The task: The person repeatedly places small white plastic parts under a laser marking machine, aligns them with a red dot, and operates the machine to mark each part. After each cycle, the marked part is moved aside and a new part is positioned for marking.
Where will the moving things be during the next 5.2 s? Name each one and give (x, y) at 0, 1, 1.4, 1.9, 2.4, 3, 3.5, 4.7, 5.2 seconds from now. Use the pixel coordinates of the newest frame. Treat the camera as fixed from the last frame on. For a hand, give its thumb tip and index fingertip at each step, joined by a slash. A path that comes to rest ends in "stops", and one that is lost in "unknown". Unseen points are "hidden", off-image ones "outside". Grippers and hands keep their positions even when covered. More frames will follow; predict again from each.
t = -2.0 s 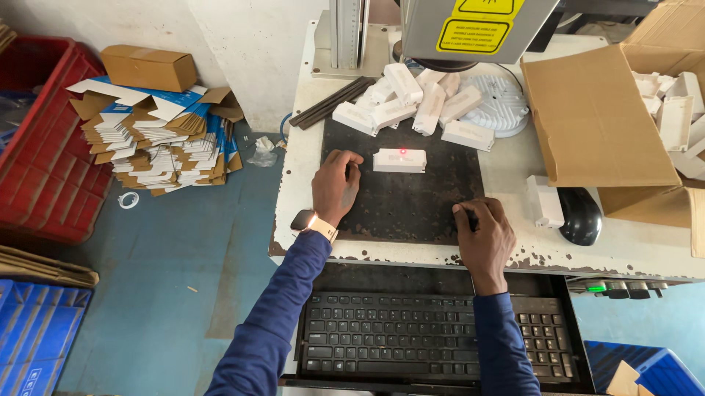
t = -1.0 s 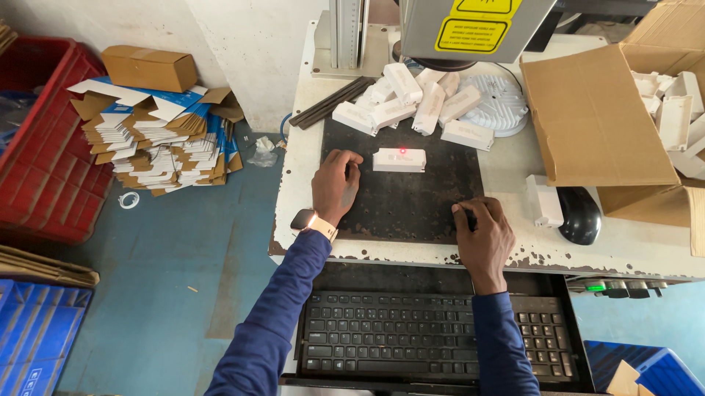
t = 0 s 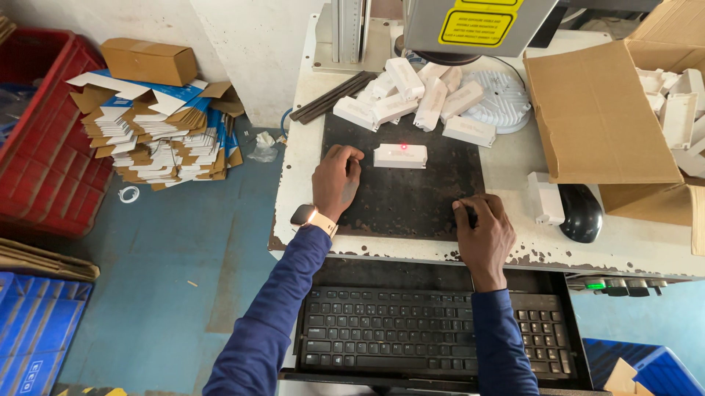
right hand: (455, 206)/(462, 205) (455, 207)/(461, 207) (455, 207)/(462, 207) (455, 207)/(462, 207) (455, 207)/(462, 206) (457, 207)/(463, 207) (456, 208)/(462, 208) (454, 209)/(461, 209) (410, 170)/(422, 140)

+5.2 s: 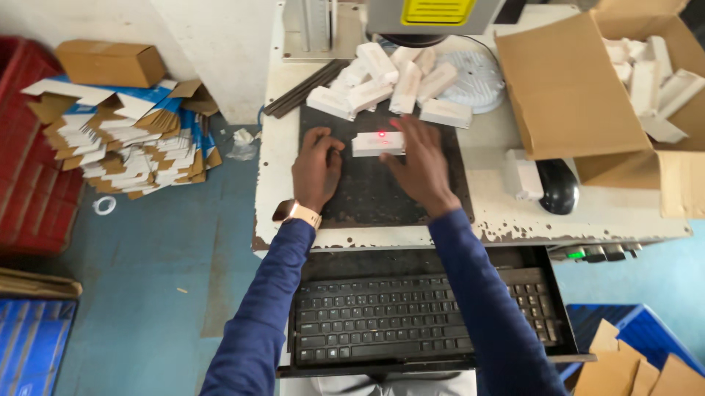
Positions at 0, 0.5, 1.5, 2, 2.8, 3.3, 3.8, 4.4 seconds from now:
small white plastic housing: (378, 143) (450, 135) (437, 157) stops
small white plastic housing: (445, 113) (442, 114) (437, 140) stops
small white plastic housing: (436, 82) (436, 82) (425, 85) (426, 115) (435, 118) stops
small white plastic housing: (405, 88) (405, 88) (405, 88) (405, 88) (438, 70) (436, 98) stops
small white plastic housing: (369, 93) (369, 93) (369, 93) (369, 93) (369, 93) (369, 93) (369, 93) (371, 120)
right hand: (389, 158)/(399, 127) (452, 151)/(459, 116) (454, 92)/(433, 71) (433, 125)/(439, 107) (447, 86)/(462, 63) (410, 62)/(414, 51) (465, 46)/(475, 32) (399, 130)/(385, 106)

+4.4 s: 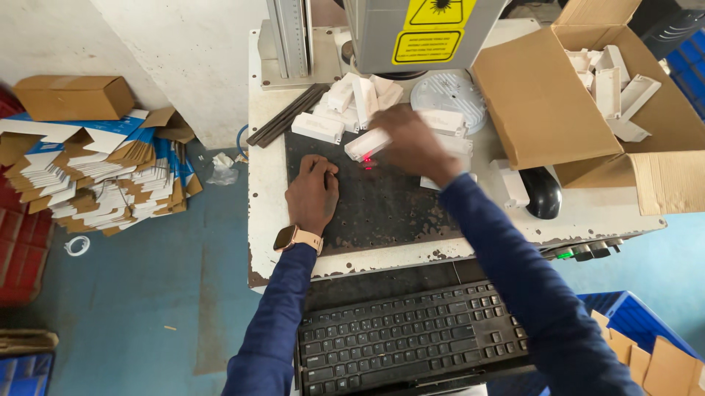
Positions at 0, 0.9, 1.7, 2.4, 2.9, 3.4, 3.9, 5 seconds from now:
small white plastic housing: (368, 144) hidden (379, 163) (379, 163) (379, 163) (379, 163) (380, 173) (385, 123)
small white plastic housing: (365, 101) (361, 97) (392, 117) hidden hidden (403, 109) stops
right hand: (389, 148)/(374, 125) (358, 120)/(376, 92) (400, 113)/(388, 104) (367, 104)/(335, 74) (393, 106)/(370, 72) (380, 124)/(352, 94) (351, 135)/(337, 116) (497, 201)/(521, 193)

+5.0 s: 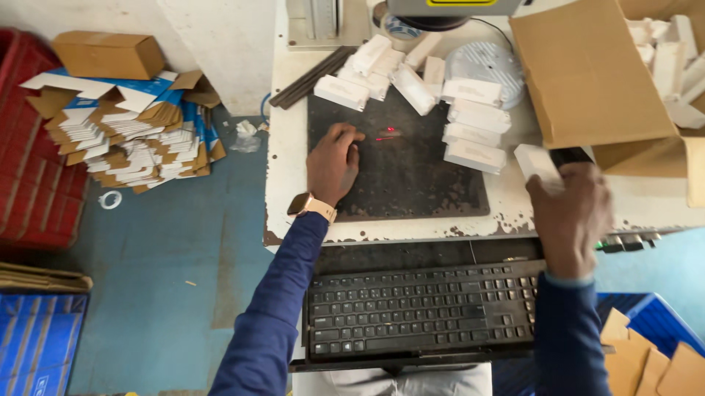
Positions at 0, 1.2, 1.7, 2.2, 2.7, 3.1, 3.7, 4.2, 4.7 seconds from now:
small white plastic housing: (539, 167) (393, 133) stops
left hand: (353, 144)/(360, 135) (370, 147)/(363, 128) (370, 144)/(362, 127) (371, 144)/(362, 127) (371, 145)/(362, 128) (371, 145)/(361, 128) (348, 146)/(349, 147) (346, 199)/(346, 202) (394, 303)/(401, 295)
right hand: (531, 179)/(559, 172) (414, 148)/(418, 120) (414, 145)/(418, 118) (414, 145)/(418, 120) (415, 146)/(417, 119) (415, 146)/(418, 118) (461, 299)/(469, 289) (466, 313)/(472, 318) (406, 317)/(419, 279)

